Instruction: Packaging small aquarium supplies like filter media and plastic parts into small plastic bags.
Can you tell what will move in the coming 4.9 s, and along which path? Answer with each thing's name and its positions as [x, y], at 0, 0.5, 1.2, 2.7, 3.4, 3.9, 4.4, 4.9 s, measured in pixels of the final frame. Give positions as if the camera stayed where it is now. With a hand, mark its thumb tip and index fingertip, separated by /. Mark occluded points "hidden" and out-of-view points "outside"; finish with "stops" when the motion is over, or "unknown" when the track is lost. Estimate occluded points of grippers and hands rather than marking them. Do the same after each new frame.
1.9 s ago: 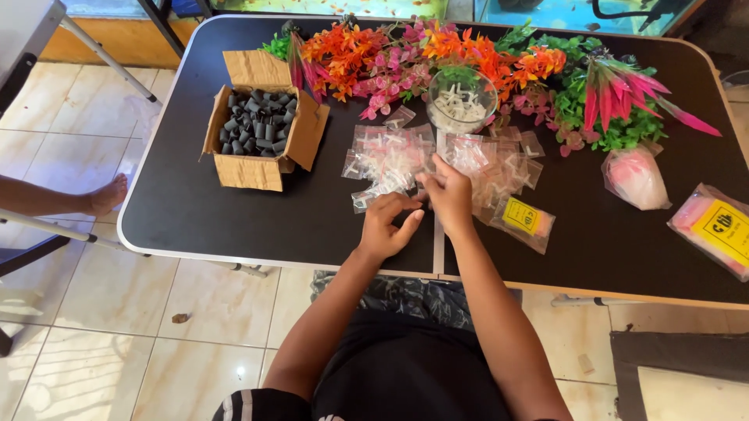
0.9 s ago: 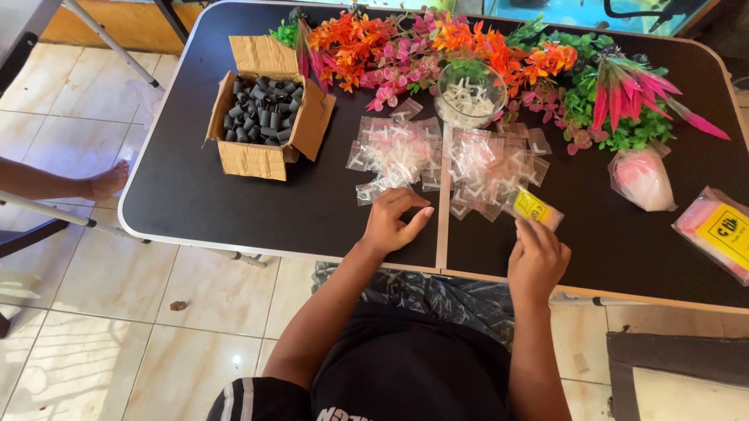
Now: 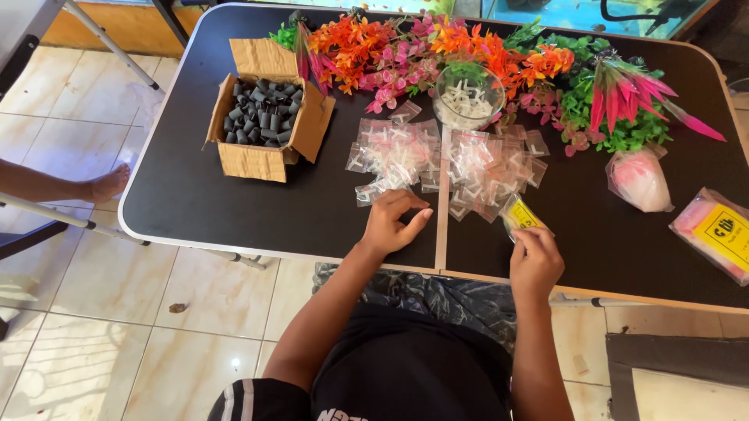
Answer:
small clear zip bag: hidden hidden hidden [466, 227] [444, 212] [432, 206] [429, 214] [431, 214]
left hand: [431, 212]/[429, 208] [430, 212]/[429, 208] [431, 214]/[428, 207] [440, 227]/[435, 215] [431, 209]/[436, 200] [434, 211]/[435, 192] [437, 218]/[436, 192] [435, 218]/[436, 193]
right hand: [521, 234]/[513, 234] [510, 231]/[513, 220] [510, 232]/[520, 221] [457, 219]/[462, 220] [447, 213]/[451, 208] [457, 208]/[475, 201] [425, 227]/[433, 216] [435, 223]/[436, 221]

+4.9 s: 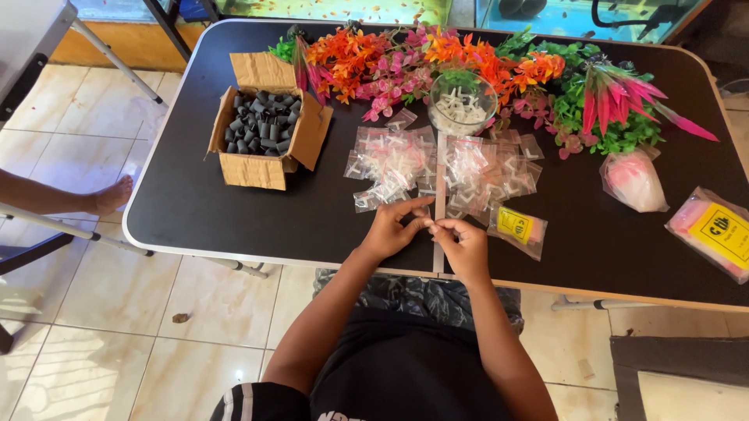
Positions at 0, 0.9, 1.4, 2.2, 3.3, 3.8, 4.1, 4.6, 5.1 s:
left hand: [431, 222]/[431, 197] [430, 226]/[437, 207] [427, 227]/[436, 204] [429, 217]/[437, 204] [427, 227]/[438, 216] [427, 219]/[435, 211] [427, 215]/[433, 211] [441, 231]/[434, 200] [440, 233]/[436, 205]

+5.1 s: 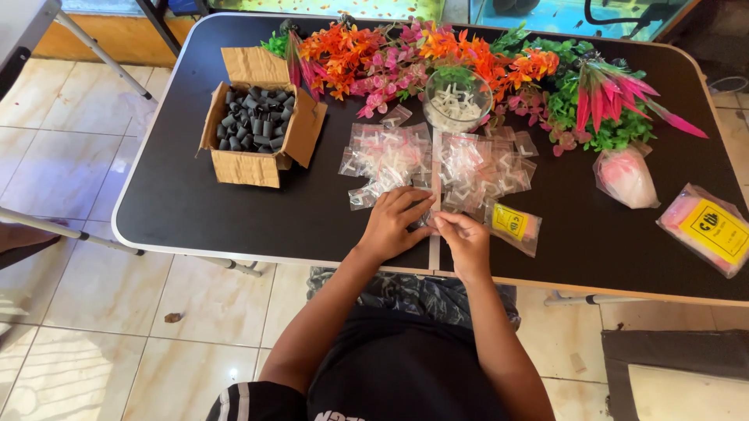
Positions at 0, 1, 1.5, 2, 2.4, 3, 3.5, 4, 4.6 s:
left hand: [438, 230]/[433, 202] [437, 223]/[436, 216] [430, 221]/[425, 211] [428, 221]/[424, 224] [422, 220]/[417, 224] [441, 233]/[442, 211] [439, 233]/[435, 210] [439, 231]/[432, 211] [425, 216]/[418, 188]
right hand: [436, 218]/[436, 210] [438, 218]/[437, 215] [435, 219]/[436, 216] [436, 222]/[435, 218] [440, 222]/[441, 214] [435, 223]/[448, 222] [438, 221]/[442, 218] [437, 218]/[436, 221] [441, 216]/[441, 216]

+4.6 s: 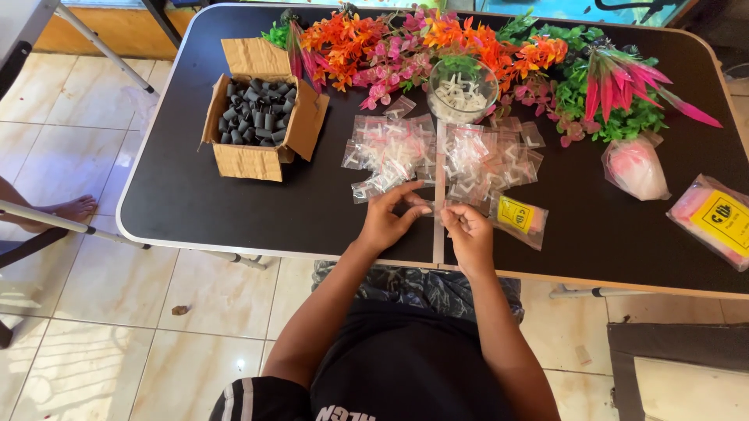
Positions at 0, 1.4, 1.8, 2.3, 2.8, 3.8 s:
small clear zip bag: [426, 209] [427, 180] [426, 177] [426, 176] [432, 203] [432, 225]
small white plastic connector: hidden hidden hidden [482, 87] [445, 203] hidden
left hand: [428, 209]/[422, 181] [440, 194]/[436, 164] [441, 187]/[437, 163] [441, 188]/[436, 163] [445, 211]/[438, 187] [443, 236]/[441, 209]
right hand: [445, 209]/[445, 209] [482, 114]/[488, 114] [478, 101]/[485, 100] [485, 89]/[486, 85] [453, 195]/[452, 190] [446, 220]/[448, 215]

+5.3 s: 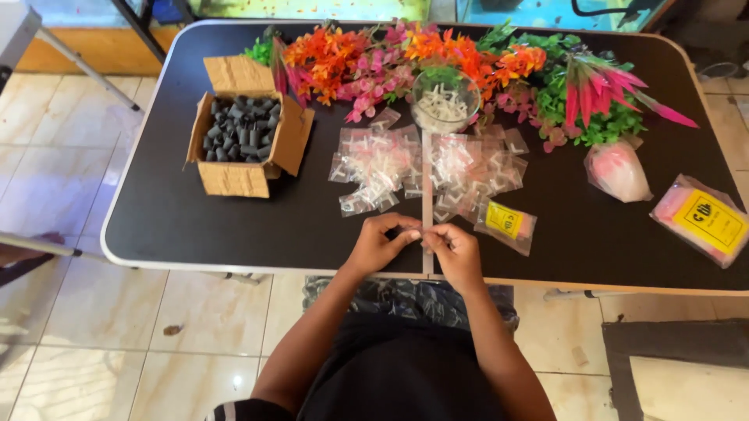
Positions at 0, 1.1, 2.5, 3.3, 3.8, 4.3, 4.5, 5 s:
left hand: [421, 234]/[421, 223] [412, 225]/[408, 208] [411, 225]/[410, 213] [408, 224]/[411, 216] stops
right hand: [428, 233]/[425, 233] [436, 225]/[432, 224] [503, 238]/[499, 247] [494, 238]/[495, 226] [495, 237]/[495, 232] [504, 229]/[508, 234] [517, 226]/[522, 233] [543, 225]/[548, 256]

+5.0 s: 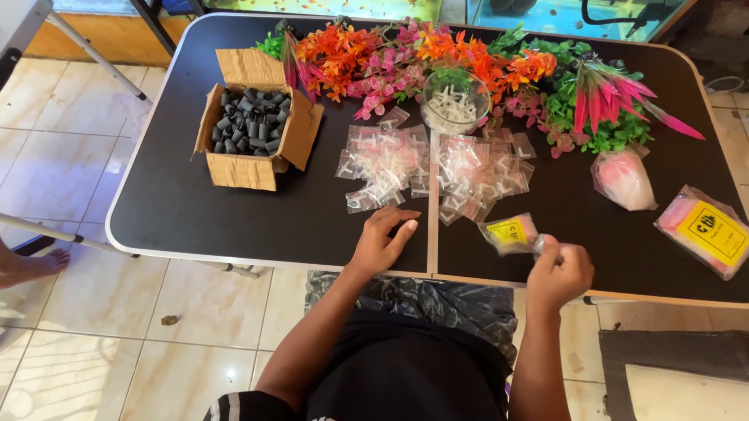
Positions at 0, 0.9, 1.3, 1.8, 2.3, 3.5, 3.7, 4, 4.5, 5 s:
small clear zip bag: [541, 244] [437, 236] [431, 233] [419, 218] [416, 221] [417, 226] [421, 224] [420, 225] [426, 227] [424, 237]
left hand: [412, 223]/[418, 218] [425, 231]/[426, 225] [424, 230]/[425, 228] [422, 233]/[421, 231] [423, 239]/[423, 238] [426, 241]/[427, 239] [425, 241]/[425, 239] [426, 239]/[424, 240] [424, 235]/[419, 238] [424, 242]/[418, 199]
right hand: [549, 231]/[552, 262] [452, 220]/[440, 227] [449, 223]/[443, 222] [444, 231]/[446, 230] [427, 238]/[426, 229] [433, 239]/[429, 230] [434, 240]/[430, 233] [431, 239]/[428, 235] [435, 238]/[434, 233] [438, 242]/[433, 240]

